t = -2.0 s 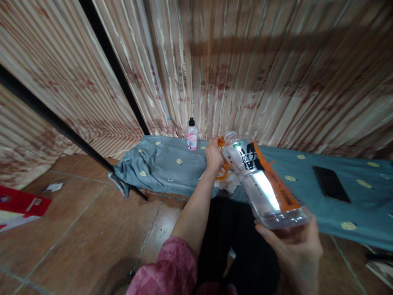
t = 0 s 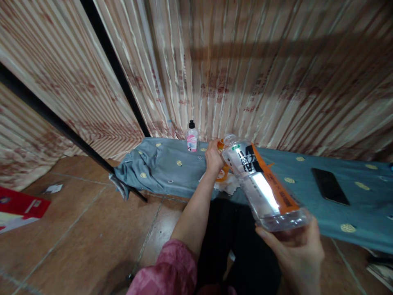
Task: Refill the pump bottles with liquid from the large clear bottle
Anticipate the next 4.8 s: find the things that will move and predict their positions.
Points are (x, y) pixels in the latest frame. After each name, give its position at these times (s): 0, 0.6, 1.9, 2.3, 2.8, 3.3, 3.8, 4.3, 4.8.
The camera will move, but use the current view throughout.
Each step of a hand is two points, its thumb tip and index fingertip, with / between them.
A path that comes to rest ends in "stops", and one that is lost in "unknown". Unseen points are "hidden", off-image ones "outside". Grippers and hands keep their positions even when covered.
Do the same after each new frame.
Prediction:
right hand: (253, 225)/(288, 202) (256, 226)/(290, 201) (260, 227)/(293, 205) (259, 226)/(293, 203) (254, 227)/(292, 202) (255, 227)/(292, 205) (259, 226)/(293, 207) (260, 229)/(292, 207) (263, 230)/(291, 208)

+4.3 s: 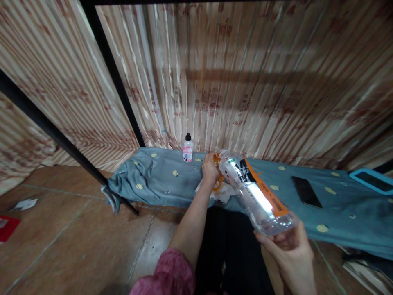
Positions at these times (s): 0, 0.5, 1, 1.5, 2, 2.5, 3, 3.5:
right hand: (254, 233)/(278, 212) (257, 234)/(277, 213) (260, 229)/(284, 209) (260, 232)/(286, 207) (263, 231)/(283, 208) (264, 229)/(279, 210) (265, 224)/(267, 215) (288, 226)/(275, 205)

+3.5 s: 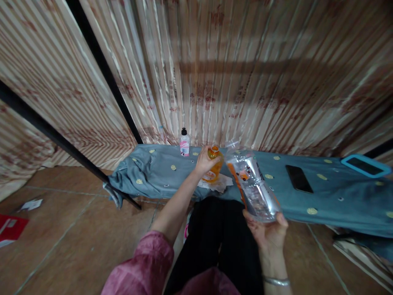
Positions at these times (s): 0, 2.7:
right hand: (276, 208)/(266, 192) (256, 175)/(262, 173)

